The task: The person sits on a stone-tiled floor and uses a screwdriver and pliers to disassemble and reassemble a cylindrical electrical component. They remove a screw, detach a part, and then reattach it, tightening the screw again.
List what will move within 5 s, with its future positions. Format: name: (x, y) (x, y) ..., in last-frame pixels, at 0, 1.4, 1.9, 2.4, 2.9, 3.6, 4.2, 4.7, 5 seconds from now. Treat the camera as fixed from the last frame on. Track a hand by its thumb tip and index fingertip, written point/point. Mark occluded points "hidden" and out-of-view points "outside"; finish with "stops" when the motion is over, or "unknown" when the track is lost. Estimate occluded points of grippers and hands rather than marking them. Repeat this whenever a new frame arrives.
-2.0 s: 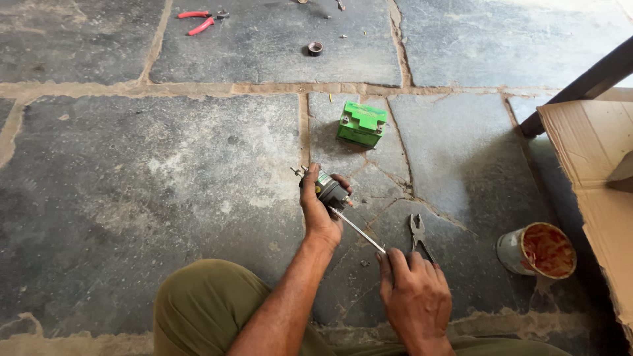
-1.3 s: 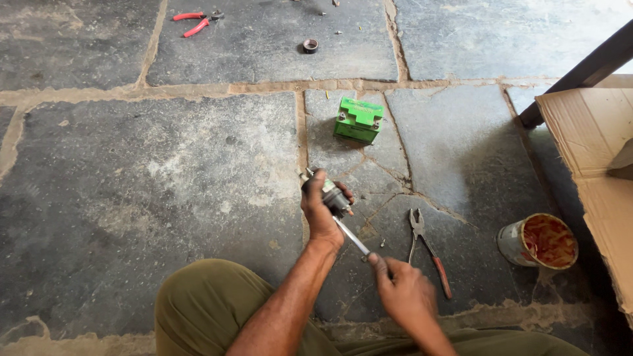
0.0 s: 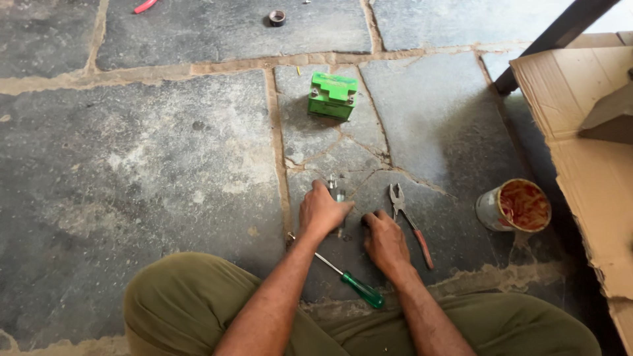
black cylindrical solenoid: (336, 198) (342, 227) stops
left hand: (350, 205)/(320, 189) (364, 202)/(368, 194) (366, 204)/(365, 195) (366, 215)/(359, 188) (361, 213)/(342, 180) (352, 211)/(339, 181) (341, 208)/(336, 187) stops
right hand: (367, 229)/(364, 219) (380, 216)/(380, 209) (376, 199)/(371, 200) (392, 216)/(388, 209) (395, 219)/(386, 207) (395, 243)/(384, 214) (394, 244)/(379, 216) (388, 236)/(369, 211) (390, 236)/(375, 209)

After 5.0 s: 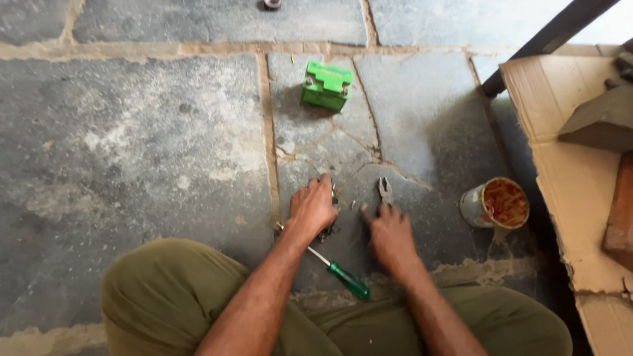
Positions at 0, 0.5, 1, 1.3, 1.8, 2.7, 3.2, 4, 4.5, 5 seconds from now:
green-handled screwdriver: (328, 264) (328, 264) (328, 264) (328, 264) (328, 264) (328, 264) (369, 236) hidden hidden (387, 319)
left hand: (330, 206)/(325, 183) (337, 209)/(325, 185) (338, 213)/(323, 180) (340, 211)/(324, 180) (340, 209)/(324, 182) (330, 189)/(308, 168) (313, 169)/(298, 155) (323, 178)/(306, 163) (335, 191)/(317, 172) (334, 193)/(315, 174)
right hand: (377, 235)/(362, 209) (360, 221)/(359, 214) (368, 219)/(365, 210) (372, 225)/(367, 211) (363, 221)/(368, 213) (354, 254)/(364, 245) (391, 253)/(376, 232) outside outside outside

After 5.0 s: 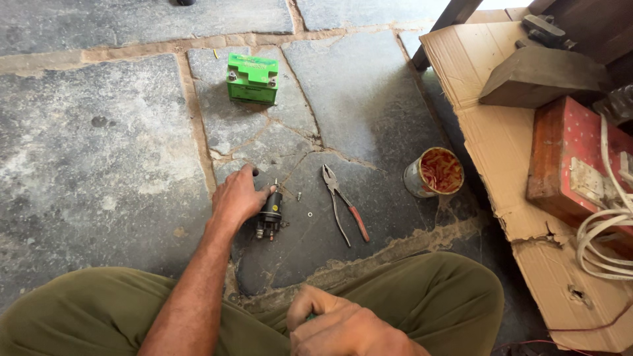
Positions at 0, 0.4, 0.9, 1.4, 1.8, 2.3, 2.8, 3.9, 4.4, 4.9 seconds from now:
green-handled screwdriver: (311, 317) (316, 314) (323, 353) (323, 198) (304, 199) (298, 196) (302, 202) (309, 197) (302, 192) (302, 192)
left hand: (275, 191)/(254, 174) (276, 190)/(255, 175) (276, 190)/(254, 173) (287, 214)/(262, 181) (284, 224)/(261, 185) (293, 224)/(265, 195) (293, 224)/(265, 193) (293, 224)/(267, 196) (295, 223)/(269, 194) (294, 225)/(258, 185)
right hand: outside outside (333, 309)/(336, 316) (329, 208)/(335, 191) (318, 214)/(315, 205) (314, 211)/(317, 207) (314, 224)/(310, 212) (317, 222)/(315, 202) (311, 223)/(303, 211) (306, 219)/(314, 210)

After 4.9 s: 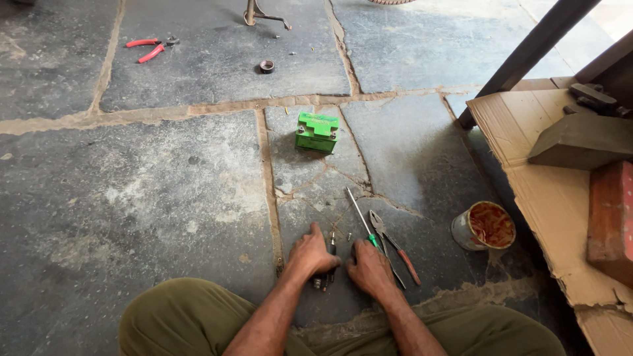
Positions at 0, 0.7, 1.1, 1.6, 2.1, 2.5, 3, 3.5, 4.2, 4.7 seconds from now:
black cylindrical solenoid: (325, 271) (325, 271) (325, 271) (325, 271) (325, 271) (325, 271) (325, 271) (325, 271) (336, 223) (335, 215)
small metal screw: (349, 236) hidden hidden (347, 226) (352, 220) (358, 225) (357, 223) (366, 218) (364, 215) (334, 217)
left hand: (339, 263)/(308, 223) (335, 241)/(304, 216) (341, 248)/(312, 217) (353, 231)/(355, 218) (349, 224)/(353, 216) (353, 226)/(357, 220) (353, 226)/(355, 218) (351, 227)/(324, 216) (321, 200)/(325, 206) (309, 196)/(323, 204)
right hand: (350, 259)/(358, 251) (360, 246)/(352, 234) (354, 249)/(349, 241) (360, 228)/(357, 221) (365, 226)/(363, 219) (365, 224)/(363, 217) (362, 226)/(359, 215) (365, 222)/(366, 214) (367, 219)/(368, 211) (341, 226)/(341, 215)

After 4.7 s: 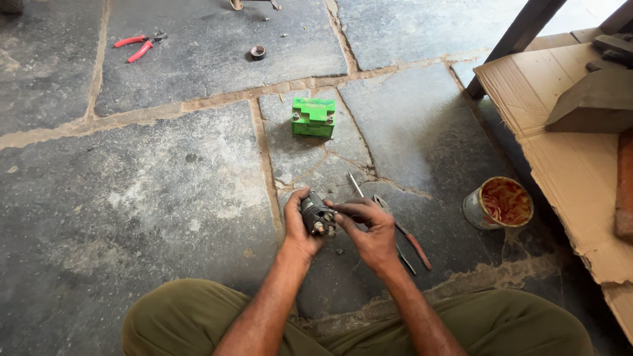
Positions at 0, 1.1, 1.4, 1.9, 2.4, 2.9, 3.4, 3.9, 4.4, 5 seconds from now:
black cylindrical solenoid: (316, 214) (316, 218) (316, 218) (320, 217) (308, 218) (281, 224) (247, 212) stops
green-handled screwdriver: (360, 193) (360, 193) (360, 193) (360, 193) (372, 225) (356, 231) (276, 294) (278, 292) (308, 286) (307, 287)
left hand: (305, 189)/(321, 196) (316, 190)/(325, 198) (315, 190)/(326, 199) (324, 191)/(326, 197) (302, 191)/(314, 197) (279, 185)/(303, 191) (245, 187)/(273, 182) (244, 184)/(269, 179) (249, 179)/(268, 175) (250, 178)/(268, 173)
right hand: (337, 218)/(336, 207) (332, 231)/(334, 223) (333, 227)/(336, 219) (338, 218)/(342, 212) (377, 246)/(390, 229) (372, 227)/(378, 210) (325, 308)/(316, 270) (326, 301)/(318, 265) (335, 285)/(336, 277) (329, 287)/(346, 280)

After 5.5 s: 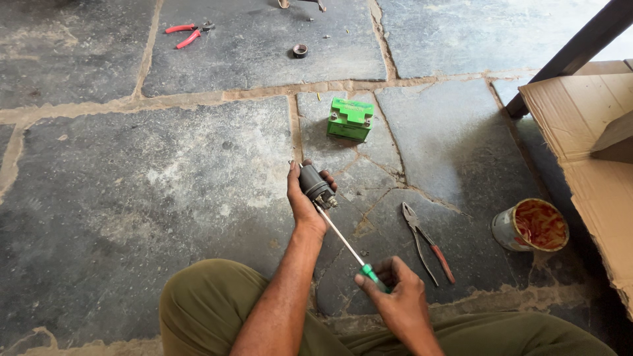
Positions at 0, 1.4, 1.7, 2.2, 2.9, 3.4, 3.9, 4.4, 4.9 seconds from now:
black cylindrical solenoid: (315, 185) (318, 186) (319, 186) (322, 185) (324, 186) (324, 187) (331, 193) (322, 191) (328, 191)
left hand: (295, 165)/(309, 163) (296, 166)/(311, 164) (298, 166)/(312, 164) (304, 164)/(319, 163) (318, 165)/(321, 165) (323, 166)/(317, 161) (331, 175)/(326, 165) (307, 171)/(314, 173) (320, 170)/(321, 170)
right hand: (361, 274)/(371, 277) (355, 281)/(371, 271) (362, 272)/(354, 279) (367, 272)/(359, 271) (371, 268)/(357, 268) (363, 273)/(368, 255) (362, 262)/(353, 274) (365, 274)/(370, 259) (372, 272)/(377, 256)

